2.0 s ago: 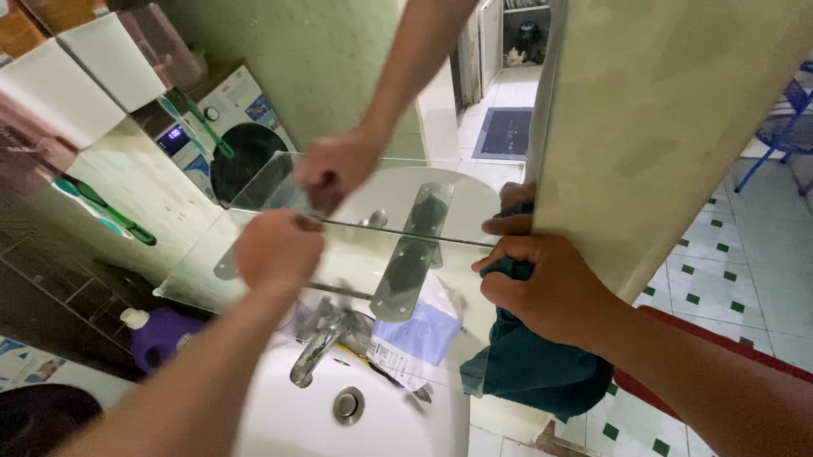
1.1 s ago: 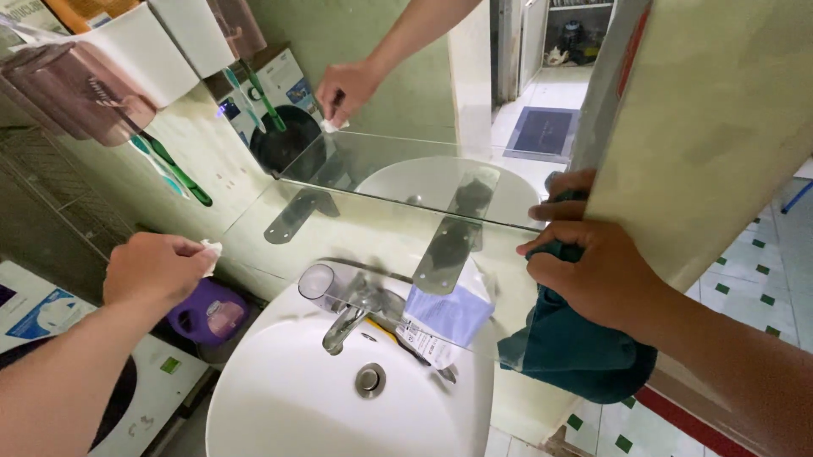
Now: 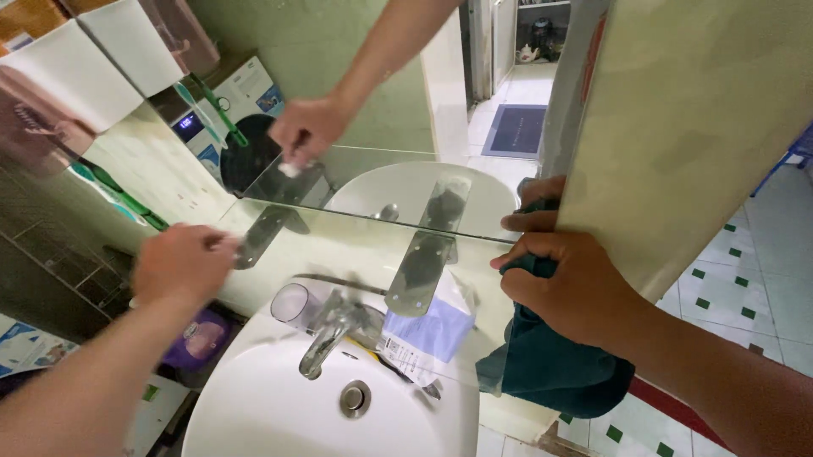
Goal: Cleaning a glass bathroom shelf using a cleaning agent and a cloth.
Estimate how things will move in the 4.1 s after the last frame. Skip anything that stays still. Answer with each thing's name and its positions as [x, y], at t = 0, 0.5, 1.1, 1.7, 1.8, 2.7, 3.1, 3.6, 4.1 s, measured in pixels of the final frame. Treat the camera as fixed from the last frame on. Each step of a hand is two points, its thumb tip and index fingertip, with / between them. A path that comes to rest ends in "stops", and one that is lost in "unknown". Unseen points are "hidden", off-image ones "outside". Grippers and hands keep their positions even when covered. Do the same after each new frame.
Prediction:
small crumpled white wipe: [234, 244] [234, 203] [411, 226] [472, 328] [447, 325] [395, 289] [400, 292] stops
left hand: [242, 242]/[232, 242] [238, 207]/[223, 207] [417, 235]/[410, 243] [456, 333]/[461, 326] [433, 332]/[432, 329] [397, 295]/[388, 299] [404, 297]/[390, 301] [407, 297]/[396, 313] [407, 296]/[393, 311]

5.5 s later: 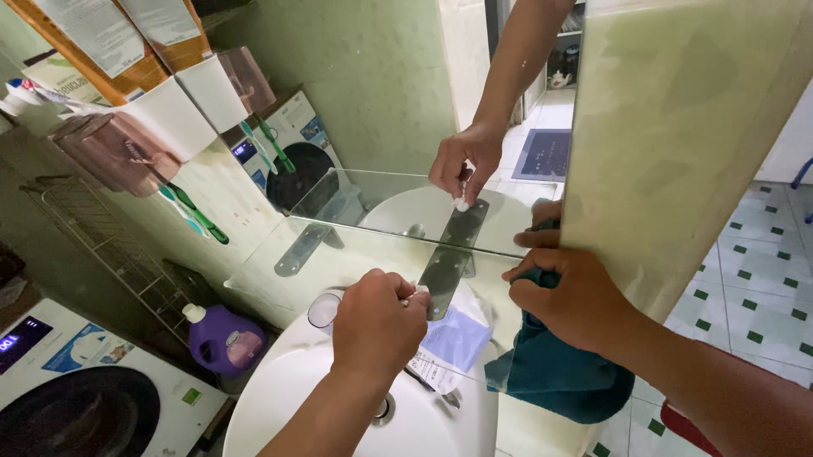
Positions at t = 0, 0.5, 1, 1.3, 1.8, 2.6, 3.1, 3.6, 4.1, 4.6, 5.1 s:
small crumpled white wipe: [420, 291] [421, 290] [421, 290] [421, 289] [421, 291] [419, 291] [453, 311] [495, 335] [315, 280] [279, 259] hidden
left hand: [425, 294]/[412, 307] [427, 295]/[414, 307] [426, 292]/[412, 304] [424, 291]/[412, 305] [423, 293]/[411, 305] [424, 292]/[410, 303] [478, 326]/[467, 333] [495, 342]/[487, 343] [318, 279]/[309, 282] [278, 261]/[269, 266] [419, 255]/[414, 262]

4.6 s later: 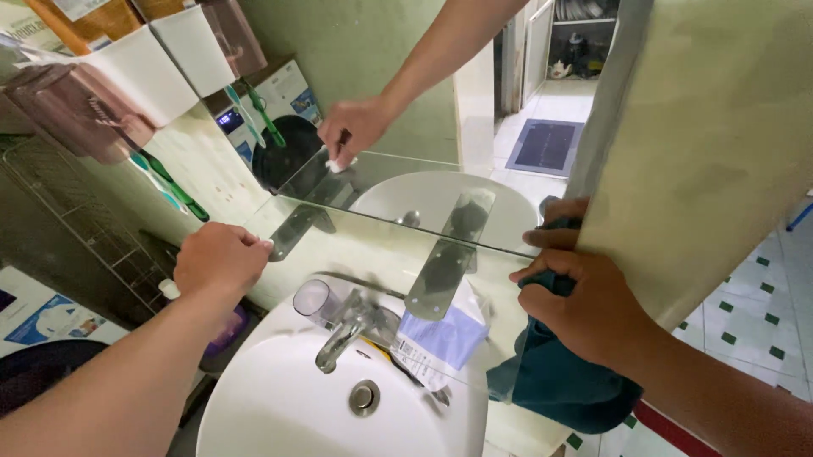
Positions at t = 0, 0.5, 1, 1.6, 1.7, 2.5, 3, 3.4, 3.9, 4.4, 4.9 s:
small crumpled white wipe: [268, 244] hidden hidden [291, 233] [309, 225] [402, 230] [457, 222] [508, 232] [465, 194] [499, 241] [341, 241]
left hand: [267, 246]/[256, 251] [422, 249]/[416, 257] [469, 332]/[458, 336] [289, 234]/[282, 237] [307, 227]/[301, 226] [410, 229]/[408, 230] [452, 217]/[443, 226] [511, 247]/[498, 250] [465, 191]/[460, 206] [504, 246]/[492, 245] [338, 246]/[338, 244]

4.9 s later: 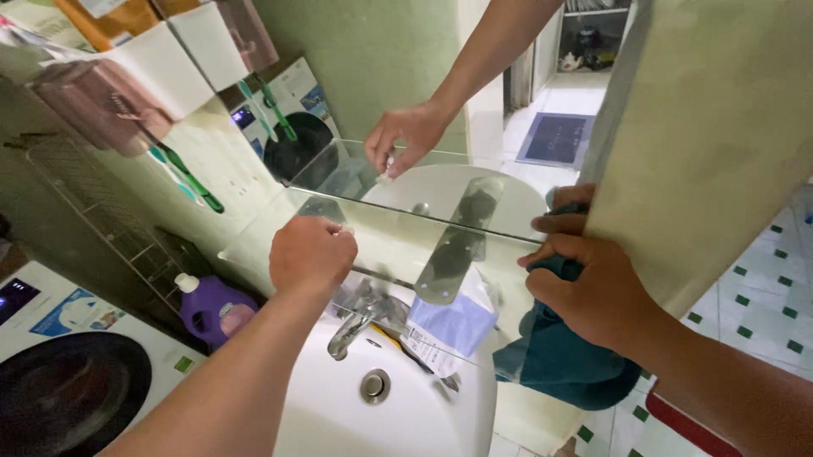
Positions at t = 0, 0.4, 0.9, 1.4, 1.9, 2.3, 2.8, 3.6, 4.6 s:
small crumpled white wipe: [347, 230] [505, 280] [251, 244] [471, 304] [285, 231] [284, 212] [282, 191] [473, 228] [540, 299]
dark teal cloth: [567, 355] [567, 356] [566, 357] [564, 360] [567, 357] [569, 360] [561, 351] [570, 351] [578, 405]
left hand: [344, 235]/[344, 234] [503, 280]/[497, 284] [254, 247]/[245, 247] [462, 304]/[457, 310] [289, 230]/[280, 234] [475, 293]/[473, 290] [279, 195]/[272, 192] [468, 235]/[464, 242] [526, 305]/[539, 304]
right hand: [536, 280]/[530, 267] [536, 278]/[528, 265] [538, 281]/[530, 269] [537, 285]/[527, 270] [539, 283]/[533, 271] [539, 284]/[541, 279] [542, 284]/[534, 266] [535, 278]/[527, 264] [576, 325]/[573, 304]

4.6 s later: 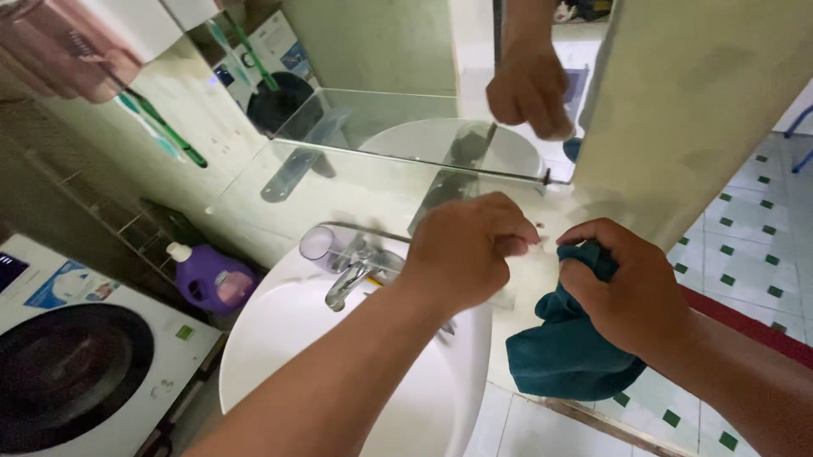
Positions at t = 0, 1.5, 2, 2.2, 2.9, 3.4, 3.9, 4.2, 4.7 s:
small crumpled white wipe: [535, 237] [490, 276] [464, 179] [480, 170] [476, 273] [262, 215] [287, 225] [302, 230] [324, 239]
dark teal cloth: [572, 345] [546, 319] [568, 322] [572, 323] [536, 309] stops
left hand: [520, 245]/[534, 242] [468, 279]/[485, 276] [454, 176]/[459, 170] [472, 176]/[476, 171] [468, 279]/[464, 275] [266, 213]/[260, 215] [468, 232]/[467, 239] [433, 248]/[432, 250] [316, 247]/[326, 248]
right hand: [570, 268]/[567, 248] [554, 239]/[557, 217] [575, 240]/[575, 220] [576, 240]/[575, 220] [547, 219]/[550, 199] [535, 224]/[544, 204] [530, 231]/[543, 210] [532, 230]/[541, 212] [529, 221]/[543, 205]

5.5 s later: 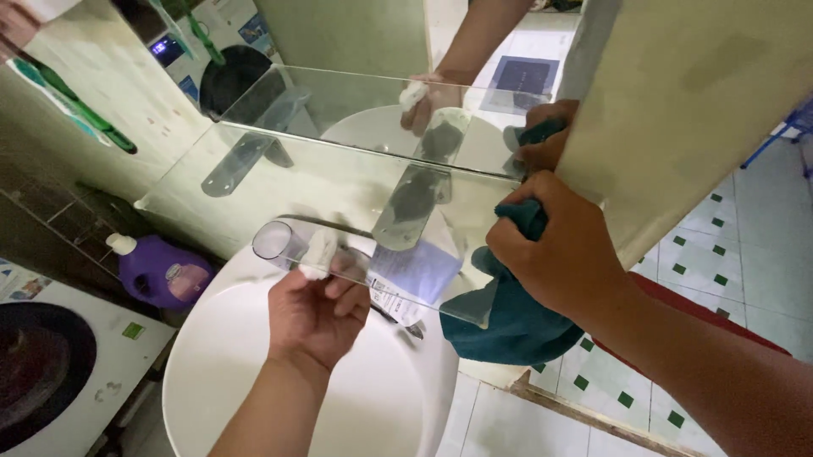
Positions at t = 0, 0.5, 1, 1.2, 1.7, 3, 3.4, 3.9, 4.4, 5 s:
small crumpled white wipe: [319, 254] [357, 247] [377, 186] [362, 174] [292, 222] [330, 266] [435, 264] [452, 195] [428, 261] [325, 357]
dark teal cloth: [508, 315] [511, 312] [512, 308] [514, 306] [513, 311] [515, 316] [533, 318] [555, 327] [577, 398] [455, 385]
left hand: [316, 263]/[323, 256] [354, 257]/[365, 254] [374, 194]/[395, 189] [352, 180]/[354, 181] [287, 243]/[306, 229] [332, 279]/[340, 276] [431, 270]/[429, 271] [450, 213]/[455, 200] [432, 267]/[435, 262] [323, 380]/[342, 339]
right hand: [499, 228]/[510, 208] [497, 226]/[507, 207] [496, 224]/[507, 203] [497, 226]/[507, 205] [496, 225]/[504, 208] [500, 225]/[512, 210] [498, 225]/[506, 206] [530, 227]/[531, 215] [536, 290]/[537, 301] [465, 312]/[457, 323]

